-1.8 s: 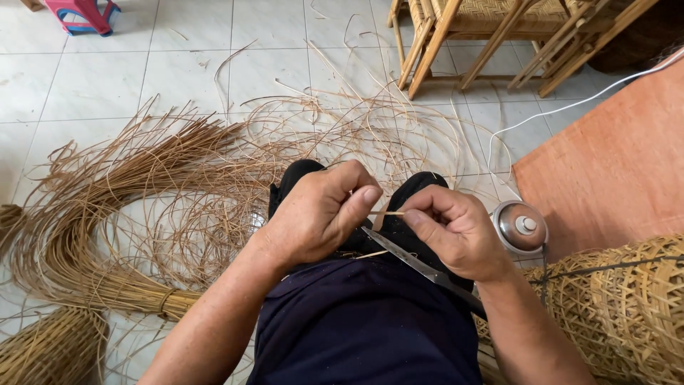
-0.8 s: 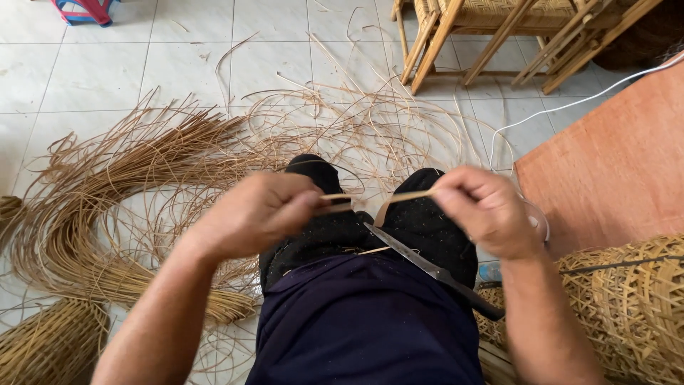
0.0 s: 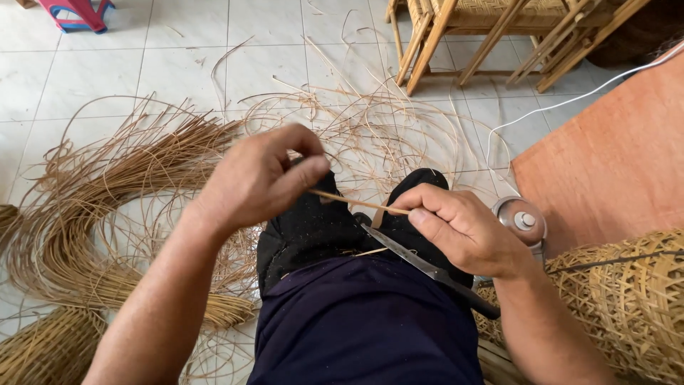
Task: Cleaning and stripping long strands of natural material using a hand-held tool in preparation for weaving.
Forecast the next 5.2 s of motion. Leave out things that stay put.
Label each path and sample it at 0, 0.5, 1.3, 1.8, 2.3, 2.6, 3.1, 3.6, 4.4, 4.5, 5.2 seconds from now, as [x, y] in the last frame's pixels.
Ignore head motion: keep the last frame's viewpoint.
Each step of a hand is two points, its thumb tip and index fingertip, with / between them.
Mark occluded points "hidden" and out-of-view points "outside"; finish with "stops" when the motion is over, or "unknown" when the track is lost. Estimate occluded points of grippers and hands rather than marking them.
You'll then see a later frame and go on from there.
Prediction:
long knife with a dark handle: [432, 271] [432, 271] [432, 271] [432, 271] [429, 264] [436, 263] [400, 253] [395, 246] [423, 275] stops
long thin rattan strand: [363, 203] [386, 222] [386, 235] [379, 216] [384, 190] [374, 167] [395, 192] [400, 201] [395, 218] [392, 220] [389, 235]
left hand: [323, 165]/[315, 160] [357, 229]/[361, 226] [362, 243]/[358, 244] [330, 236]/[339, 236] [350, 214]/[350, 216] [343, 192]/[342, 195] [365, 215]/[364, 216] [365, 217]/[365, 217] [377, 234]/[384, 228] [376, 233]/[384, 225] [378, 247]/[389, 239]
right hand: [417, 218]/[396, 219] [420, 220]/[407, 231] [416, 233]/[407, 237] [432, 214]/[434, 188] [448, 303]/[447, 272] [453, 308]/[443, 276] [408, 279]/[401, 248] [404, 274]/[394, 244] [402, 219]/[402, 207] [403, 216]/[402, 209] [388, 257]/[391, 226]

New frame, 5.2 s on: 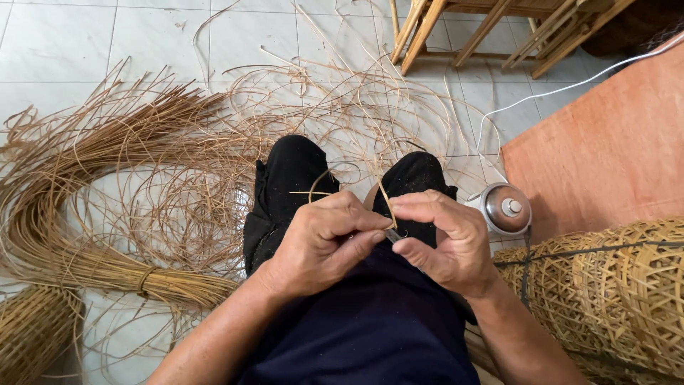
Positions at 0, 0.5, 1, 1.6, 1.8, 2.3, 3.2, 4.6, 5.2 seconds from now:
long thin rattan strand: [392, 222] [393, 237] [390, 242] [385, 244] [386, 246] [381, 236] [406, 206] [412, 202] [389, 182]
left hand: [380, 235]/[392, 227] [381, 246]/[394, 240] [376, 247]/[387, 245] [375, 249]/[385, 246] [376, 251]/[386, 249] [353, 243]/[362, 239] [397, 200]/[402, 192] [406, 188]/[408, 188] [322, 106]/[340, 114]
right hand: [390, 244]/[394, 213] [386, 241]/[406, 237] [402, 240]/[418, 258] [383, 240]/[405, 257] [390, 246]/[409, 261] [430, 211]/[434, 225] [419, 214]/[399, 219] [428, 214]/[396, 203] [447, 226]/[412, 197]

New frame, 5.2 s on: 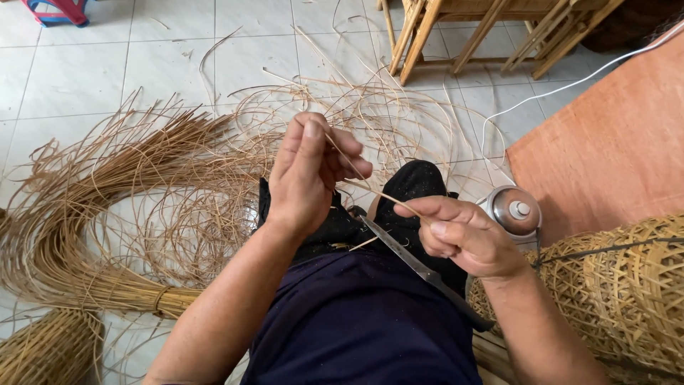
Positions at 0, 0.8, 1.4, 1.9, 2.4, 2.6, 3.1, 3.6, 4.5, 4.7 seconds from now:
long thin rattan strand: [376, 192] [413, 209] [382, 192] [390, 208] [352, 171] [303, 191] [372, 250] [404, 251] [413, 264] [417, 269]
left hand: [306, 125]/[324, 130] [420, 220]/[418, 193] [387, 192]/[388, 204] [408, 229]/[384, 218] [237, 117]/[212, 121] [51, 85]/[54, 130] [349, 265]/[354, 215] [378, 260]/[378, 264] [393, 269]/[391, 269] [402, 271]/[395, 279]
right hand: [437, 232]/[401, 206] [428, 225]/[402, 209] [393, 229]/[373, 209] [401, 240]/[383, 247] [489, 232]/[458, 223] [478, 235]/[452, 218] [430, 261]/[407, 263] [430, 256]/[411, 267] [430, 265]/[413, 275] [427, 269]/[419, 282]

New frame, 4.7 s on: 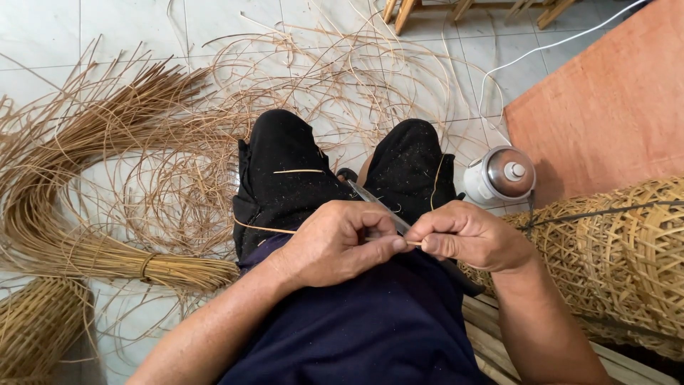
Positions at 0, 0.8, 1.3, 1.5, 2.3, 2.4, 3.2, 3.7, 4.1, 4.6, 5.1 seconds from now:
long thin rattan strand: [413, 244] [391, 239] [385, 237] [395, 222] [373, 208] [373, 211] [387, 191] [402, 170] [384, 168] [392, 179] [397, 169]
left hand: [397, 246]/[389, 254] [407, 261]/[393, 236] [401, 254]/[389, 242] [398, 238]/[389, 233] [378, 219]/[360, 227] [379, 217]/[359, 226] [355, 183]/[335, 198] [425, 183]/[417, 179] [402, 165]/[402, 172] [352, 191]/[352, 187] [331, 179]/[333, 191]
right hand: [423, 243]/[414, 256] [400, 240]/[407, 251] [389, 238]/[402, 250] [394, 224]/[407, 247] [388, 213]/[377, 226] [391, 213]/[378, 225] [426, 200]/[399, 200] [432, 175]/[412, 184] [407, 193]/[390, 192] [449, 181]/[419, 187] [479, 176]/[459, 163]

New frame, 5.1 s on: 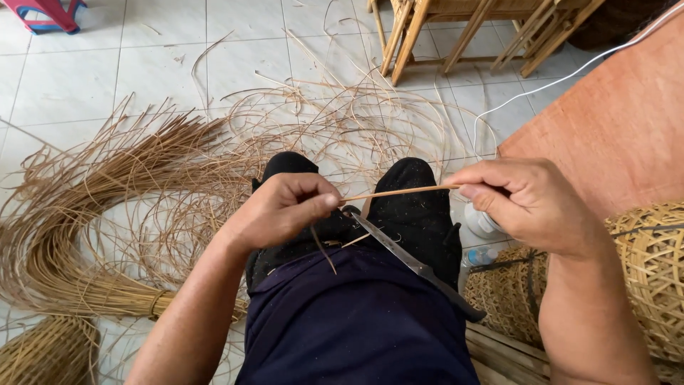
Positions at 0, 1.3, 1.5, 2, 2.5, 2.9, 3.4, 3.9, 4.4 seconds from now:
long knife with a dark handle: [421, 268] [431, 259] [403, 239] [388, 233] [385, 235] [416, 270] stops
long thin rattan strand: [393, 192] [362, 167] [380, 178] [389, 189] [386, 170] [377, 185] [380, 225] [386, 237] [385, 230]
left hand: [334, 203]/[337, 214] [337, 181]/[335, 190] [349, 197]/[346, 202] [363, 212]/[356, 215] [342, 196]/[341, 197] [336, 200]/[343, 194] [364, 240]/[372, 239] [373, 247]/[383, 246] [371, 243]/[385, 237]
right hand: [466, 197]/[447, 186] [454, 288]/[440, 264] [425, 274]/[407, 249] [403, 260]/[391, 235] [400, 261]/[386, 237] [424, 281]/[421, 255] [391, 213]/[383, 213] [392, 225]/[386, 210] [384, 237]/[378, 213]

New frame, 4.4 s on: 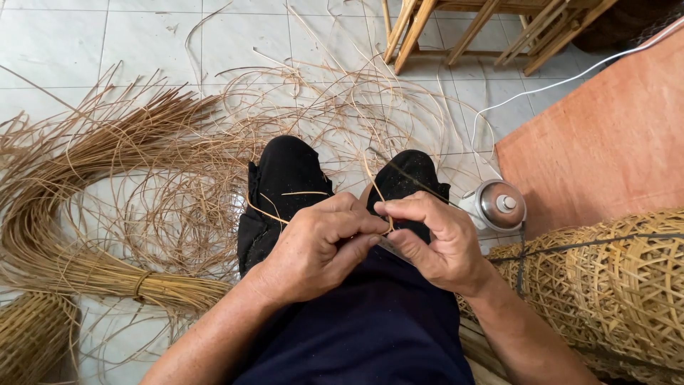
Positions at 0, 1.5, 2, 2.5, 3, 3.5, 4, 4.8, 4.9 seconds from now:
long thin rattan strand: [389, 225] [375, 215] [355, 223] [361, 230] [385, 219] [381, 236] [375, 227] [378, 196] [383, 194]
left hand: [374, 238]/[389, 232] [361, 216]/[364, 207] [361, 231]/[353, 216] [346, 215]/[349, 225] [374, 223]/[374, 211] [399, 226]/[375, 220] [356, 214]/[332, 232] [376, 170]/[367, 200] [400, 197]/[371, 196]
right hand: [388, 232]/[382, 207] [395, 221]/[378, 219] [368, 231]/[352, 231] [381, 237]/[359, 236] [411, 228]/[384, 223] [407, 235]/[379, 236] [395, 230]/[380, 238] [391, 204]/[386, 200] [394, 201]/[398, 205]

